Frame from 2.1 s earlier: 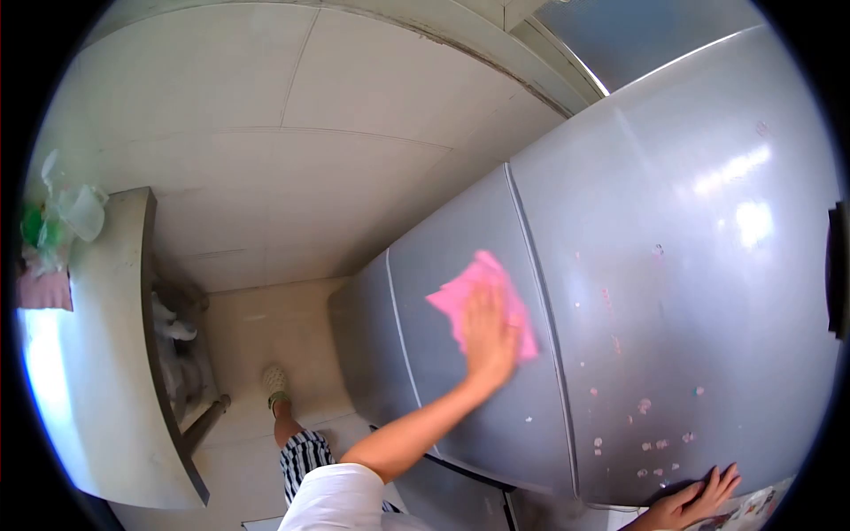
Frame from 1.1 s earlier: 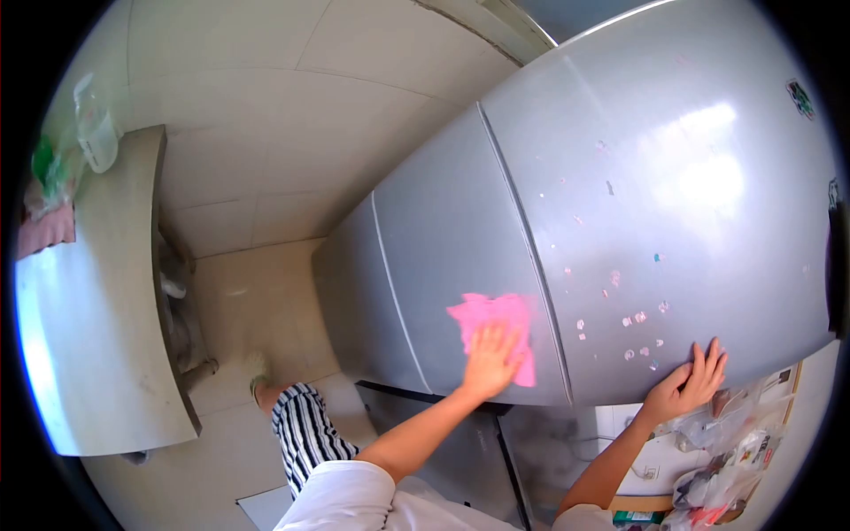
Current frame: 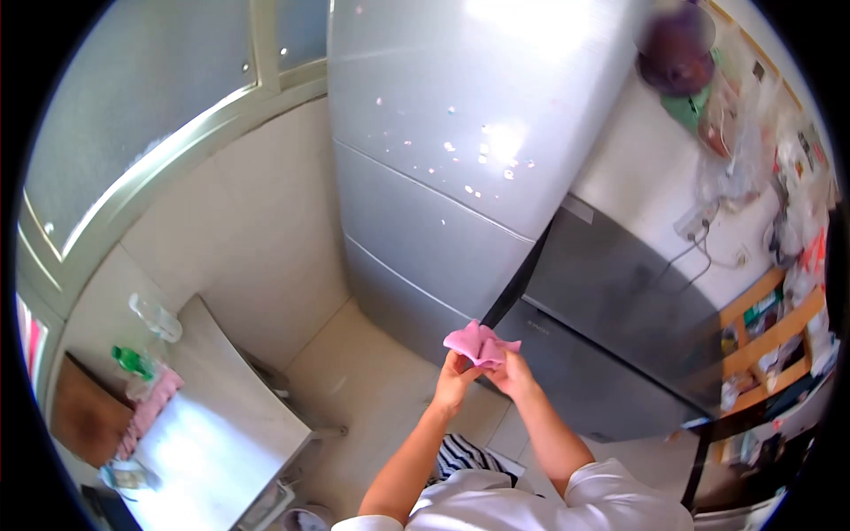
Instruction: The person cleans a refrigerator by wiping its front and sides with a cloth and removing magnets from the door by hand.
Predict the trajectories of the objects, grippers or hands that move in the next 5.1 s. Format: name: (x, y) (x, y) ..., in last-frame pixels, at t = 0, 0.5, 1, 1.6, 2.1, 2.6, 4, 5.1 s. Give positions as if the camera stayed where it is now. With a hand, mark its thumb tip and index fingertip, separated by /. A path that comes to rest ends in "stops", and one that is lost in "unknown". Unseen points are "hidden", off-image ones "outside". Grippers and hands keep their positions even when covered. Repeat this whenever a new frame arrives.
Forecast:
pink cloth: (479, 345) (518, 237) (502, 272) (456, 336) (460, 373) (459, 352) (512, 262) (504, 277)
left hand: (479, 367)/(472, 347) (411, 439)/(408, 431) (427, 375)/(425, 368) (436, 339)/(432, 326) (454, 354)/(453, 354) (453, 340)/(452, 337) (400, 331)/(402, 328) (404, 333)/(405, 330)
right hand: (499, 340)/(492, 335) (500, 266)/(495, 251) (494, 289)/(491, 281) (472, 325)/(467, 315) (475, 342)/(468, 337) (474, 347)/(455, 340) (492, 268)/(511, 263) (492, 281)/(498, 276)

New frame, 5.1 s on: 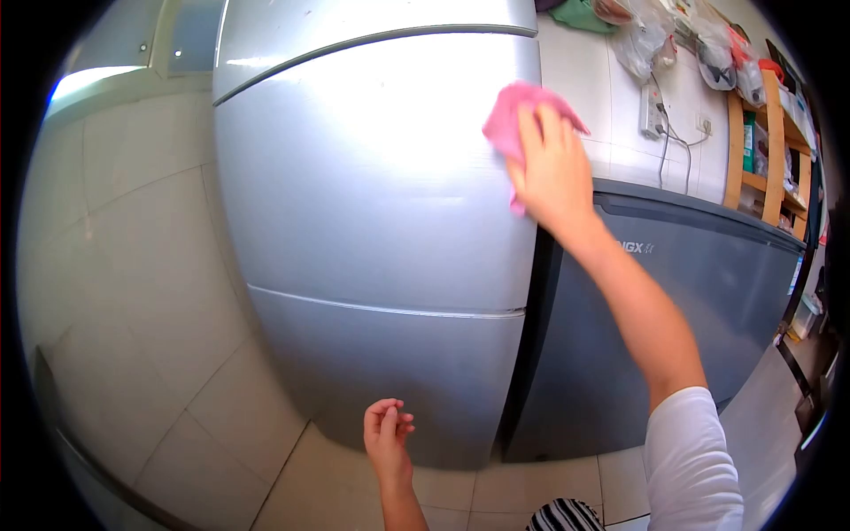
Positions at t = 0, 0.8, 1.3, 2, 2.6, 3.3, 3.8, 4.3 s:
pink cloth: (529, 126) (504, 115) (499, 72) (506, 81) (512, 59) (511, 86) (519, 73) (517, 70)
left hand: (390, 408)/(390, 402) (397, 408)/(398, 403) (423, 408)/(425, 403) (414, 406)/(415, 401) (425, 405)/(421, 392) (413, 404)/(409, 393) (402, 409)/(398, 397) (413, 409)/(409, 398)
right hand: (512, 169)/(518, 123) (481, 108)/(471, 53) (479, 62)/(460, 17) (485, 86)/(468, 45) (494, 60)/(481, 29) (491, 93)/(484, 63) (489, 76)/(477, 48) (490, 71)/(477, 47)

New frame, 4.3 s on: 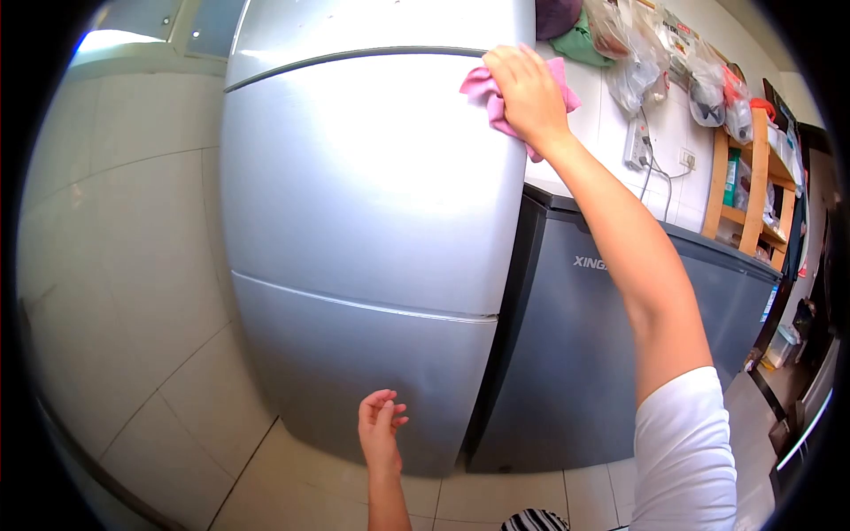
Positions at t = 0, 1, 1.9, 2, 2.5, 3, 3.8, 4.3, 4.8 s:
pink cloth: (515, 96) (452, 399) (467, 62) (458, 67) (408, 186) (344, 228) (304, 272) (309, 117) (285, 152)
left hand: (389, 403)/(386, 392) (417, 405)/(408, 382) (386, 403)/(388, 392) (386, 403)/(388, 392) (365, 402)/(366, 391) (404, 405)/(373, 385) (339, 402)/(361, 386) (330, 408)/(351, 394) (333, 408)/(353, 393)
right hand: (491, 94)/(484, 72) (481, 358)/(456, 349) (470, 92)/(455, 47) (441, 109)/(437, 66) (435, 213)/(406, 194) (362, 258)/(335, 233) (322, 284)/(299, 275) (312, 157)/(295, 132) (303, 176)/(276, 166)

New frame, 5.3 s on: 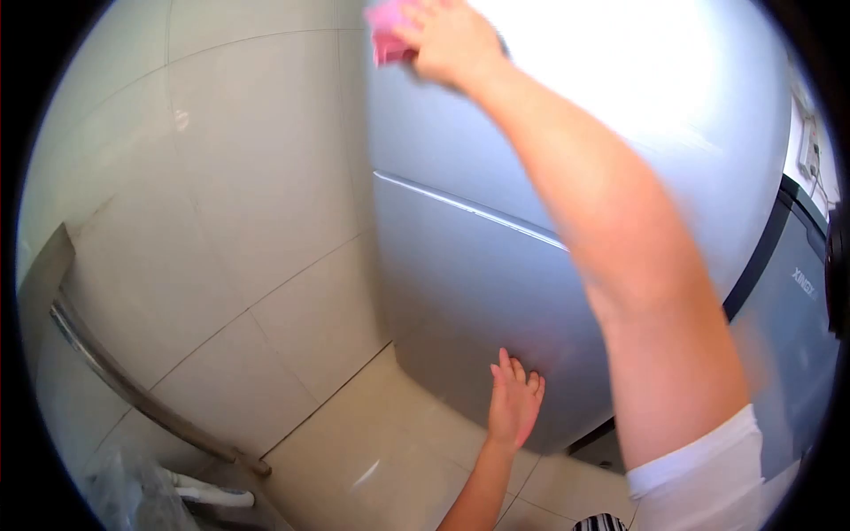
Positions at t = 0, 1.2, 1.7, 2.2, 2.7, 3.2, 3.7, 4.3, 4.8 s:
pink cloth: (396, 27) (486, 189) (411, 148) (595, 163) (593, 150) (759, 44) (657, 280) (736, 171) (687, 333)
right hand: (418, 50)/(404, 28) (502, 226)/(478, 192) (415, 178)/(404, 153) (628, 183)/(594, 154) (622, 178)/(586, 142) (770, 85)/(751, 39) (680, 304)/(660, 276) (730, 213)/(732, 155) (692, 343)/(682, 320)

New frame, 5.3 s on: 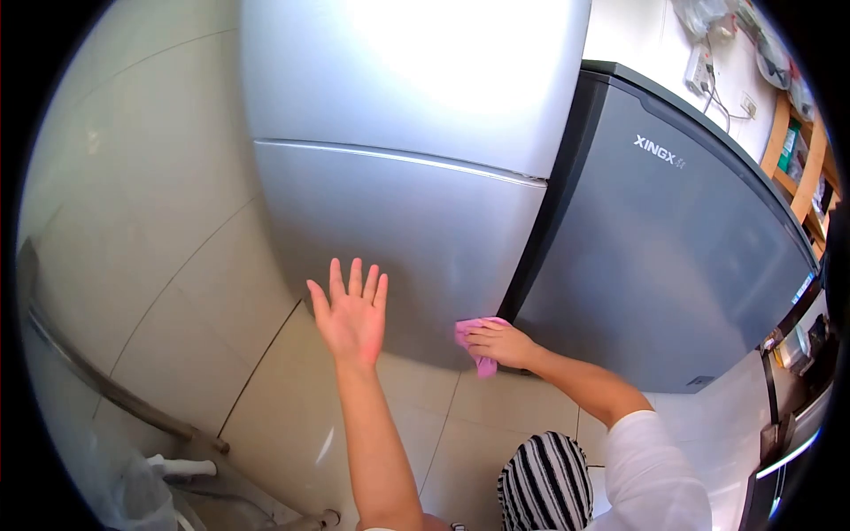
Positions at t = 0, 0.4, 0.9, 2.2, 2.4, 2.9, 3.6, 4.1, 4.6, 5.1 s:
pink cloth: (482, 341) (537, 135) (479, 310) (409, 237) (438, 338) (373, 175) (322, 173) (382, 321) (274, 174) (415, 339)
right hand: (485, 347)/(465, 338) (531, 186)/(527, 148) (494, 318)/(475, 304) (422, 267)/(400, 249) (442, 348)/(427, 339) (377, 212)/(360, 190) (334, 201)/(318, 184) (385, 331)/(371, 316) (278, 201)/(272, 185) (421, 350)/(404, 337)

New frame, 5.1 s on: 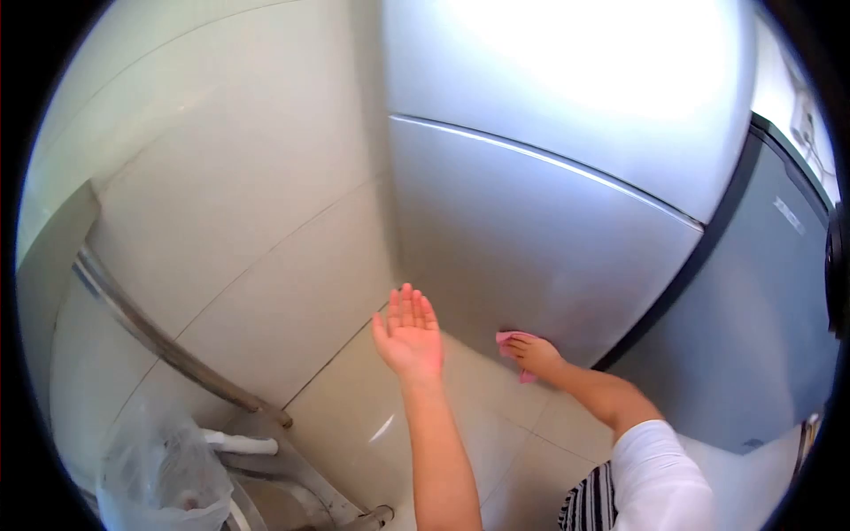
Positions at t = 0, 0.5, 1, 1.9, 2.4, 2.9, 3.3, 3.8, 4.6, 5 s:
pink cloth: (521, 350) (624, 280) (655, 263) (612, 339) (612, 302) (647, 248) (591, 324) (654, 230) (597, 198) (642, 227)
left hand: (377, 313)/(398, 292) (444, 298)/(464, 279) (466, 296)/(485, 278) (486, 292)/(505, 276) (494, 292)/(511, 276) (470, 296)/(492, 280) (460, 299)/(482, 282) (460, 296)/(483, 281) (444, 299)/(465, 283) (458, 298)/(479, 284)
right hand: (524, 363)/(509, 347) (625, 308)/(616, 288) (656, 294)/(651, 274) (614, 355)/(607, 342) (615, 323)/(608, 304) (649, 276)/(643, 254) (597, 337)/(585, 324) (659, 253)/(651, 224) (601, 218)/(592, 183) (654, 253)/(646, 215)

